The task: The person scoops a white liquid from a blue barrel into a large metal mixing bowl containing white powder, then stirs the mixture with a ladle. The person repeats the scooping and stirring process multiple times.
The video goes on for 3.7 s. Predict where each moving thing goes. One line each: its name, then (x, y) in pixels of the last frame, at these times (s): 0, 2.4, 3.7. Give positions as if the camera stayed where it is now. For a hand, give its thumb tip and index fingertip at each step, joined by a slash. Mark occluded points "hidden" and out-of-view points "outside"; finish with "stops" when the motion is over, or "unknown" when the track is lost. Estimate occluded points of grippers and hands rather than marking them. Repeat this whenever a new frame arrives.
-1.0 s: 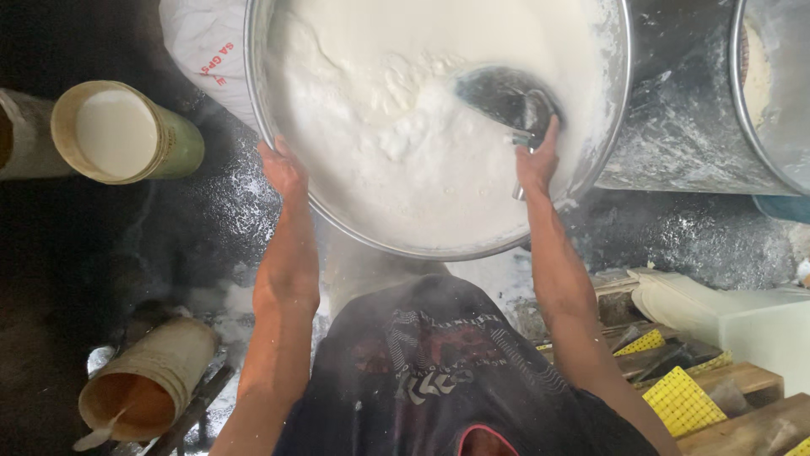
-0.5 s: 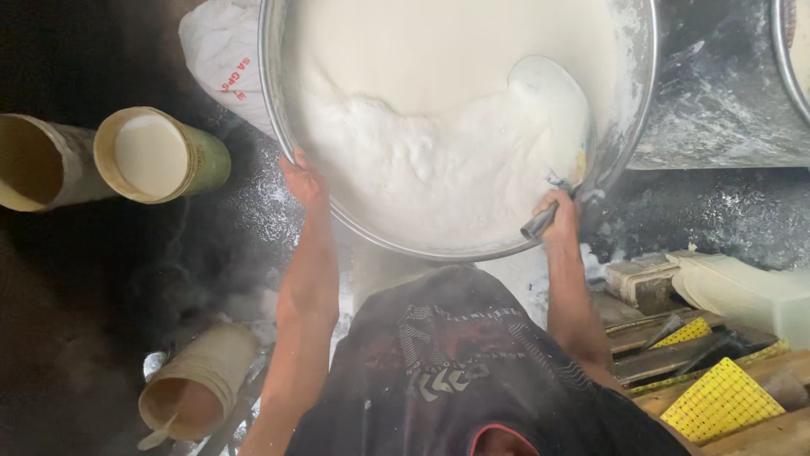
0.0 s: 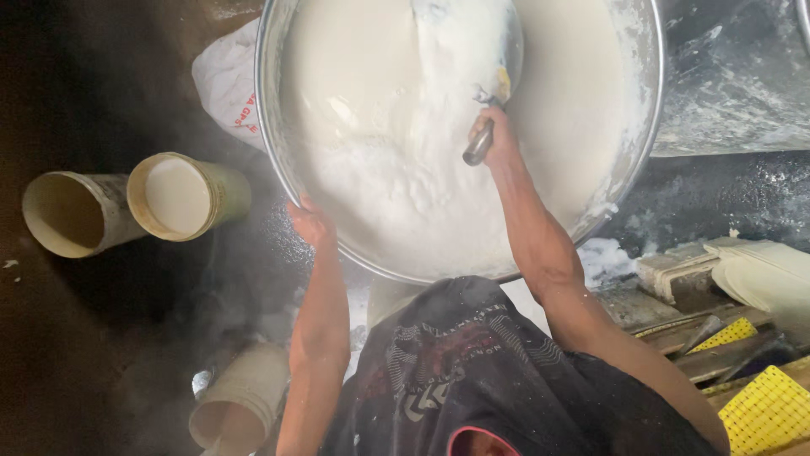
wide shallow metal ladle with handle: (478, 53) (431, 107) (526, 164)
right hand: (478, 92)/(483, 101) (430, 116)/(445, 124) (531, 199)/(553, 169)

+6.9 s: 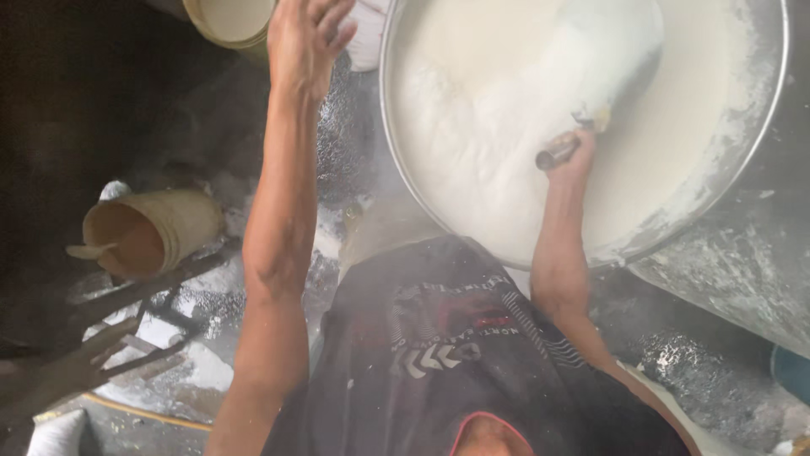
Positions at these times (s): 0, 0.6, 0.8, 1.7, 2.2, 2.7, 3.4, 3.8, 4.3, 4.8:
wide shallow metal ladle with handle: (607, 61) (518, 0) (517, 53) (608, 193) (600, 97) outside (579, 90) (616, 169) (591, 151) (597, 7)
left hand: outside (342, 233)/(341, 238) (341, 221)/(337, 229) (321, 204)/(321, 201) (341, 175)/(341, 174) (346, 242)/(348, 240) (386, 113)/(380, 113) (410, 118)/(398, 96) (405, 119)/(396, 91) (403, 117)/(391, 88)
right hand: (581, 110)/(580, 119) (525, 32)/outside (521, 73)/(566, 15) (585, 232)/(625, 225) (580, 139)/(579, 143) (581, 1)/outside (578, 108)/(630, 64) (607, 198)/(654, 178) (574, 191)/(575, 194) (590, 43)/(594, 47)

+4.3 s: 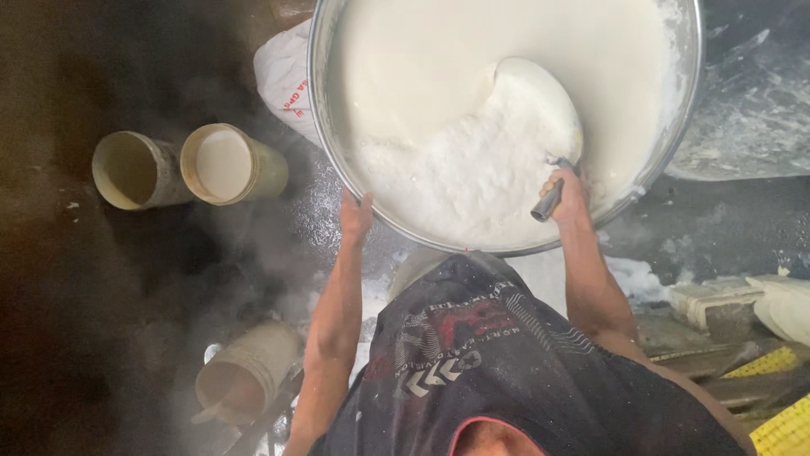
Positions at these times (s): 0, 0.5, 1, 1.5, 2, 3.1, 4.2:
wide shallow metal ladle with handle: (542, 117) (457, 16) (429, 60) (514, 85) (564, 134) (553, 282) outside
left hand: (371, 187)/(353, 170) (368, 187)/(347, 171) (369, 187)/(346, 170) (375, 186)/(357, 172) (382, 188)/(379, 188) (372, 171)/(384, 178) (490, 317)/(483, 305)
right hand: (551, 158)/(554, 160) (471, 44)/(477, 44) (444, 67)/(442, 7) (522, 100)/(536, 43) (563, 152)/(597, 111) (539, 363)/(579, 363) outside

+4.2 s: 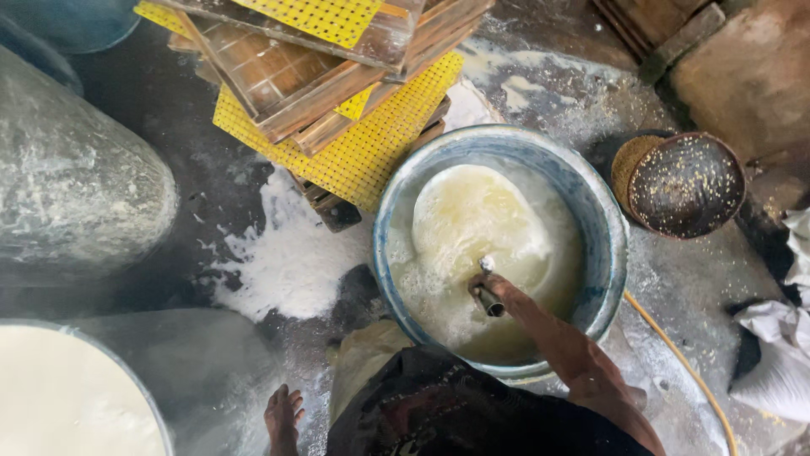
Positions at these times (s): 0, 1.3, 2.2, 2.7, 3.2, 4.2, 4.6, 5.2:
wide shallow metal ladle with handle: (478, 228) (181, 358) (80, 333) (466, 167) (499, 223) (284, 264) (109, 418) (56, 430)
left hand: (283, 374)/(286, 375) outside outside (288, 343)/(292, 346) (311, 316)/(313, 318) outside outside outside
right hand: (474, 275)/(468, 281) (256, 368)/(262, 371) (178, 323)/(177, 306) (484, 227)/(486, 232) (495, 260)/(491, 267) (349, 301)/(356, 304) (196, 413)/(201, 414) (119, 408)/(129, 402)

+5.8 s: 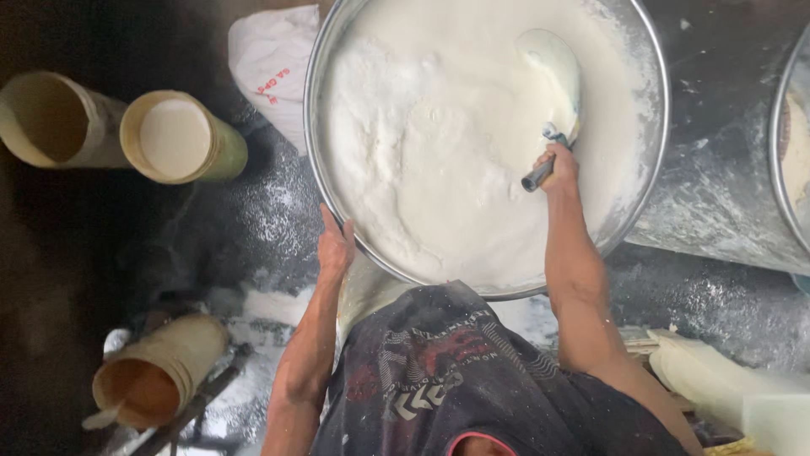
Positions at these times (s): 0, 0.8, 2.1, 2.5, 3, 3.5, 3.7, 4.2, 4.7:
wide shallow metal ladle with handle: (551, 91) (405, 57) (534, 198) (512, 137) (435, 80) (422, 142) (447, 162) (526, 223) (502, 146)
right hand: (545, 130)/(553, 138) (410, 85)/(440, 44) (516, 242)/(521, 252) (484, 157)/(491, 169) (417, 82)/(430, 64) (431, 163)/(458, 113) (455, 188)/(487, 144) (512, 260)/(538, 243) (488, 189)/(491, 197)

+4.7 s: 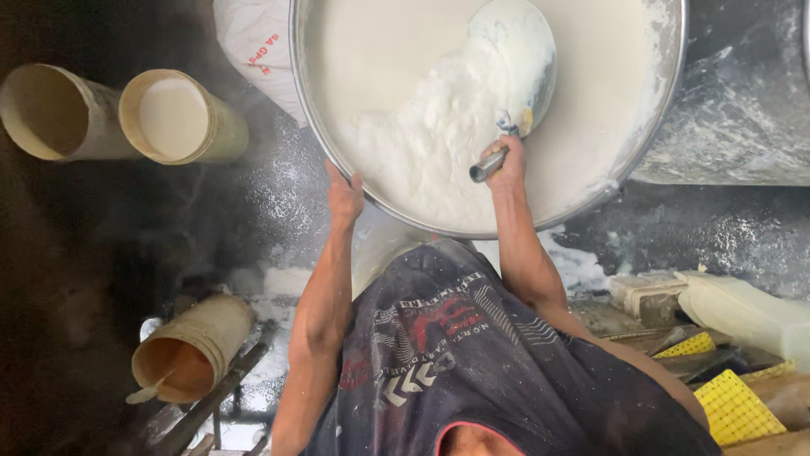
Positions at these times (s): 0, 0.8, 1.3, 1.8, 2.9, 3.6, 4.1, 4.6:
wide shallow metal ladle with handle: (513, 70) (393, 9) (453, 79) (534, 139) outside (458, 50) (537, 109) (529, 119)
right hand: (502, 121)/(506, 130) (412, 34)/outside (462, 99)/(487, 43) (535, 181)/(571, 154) outside (468, 74)/(494, 16) (540, 135)/(586, 94) (537, 160)/(538, 161)

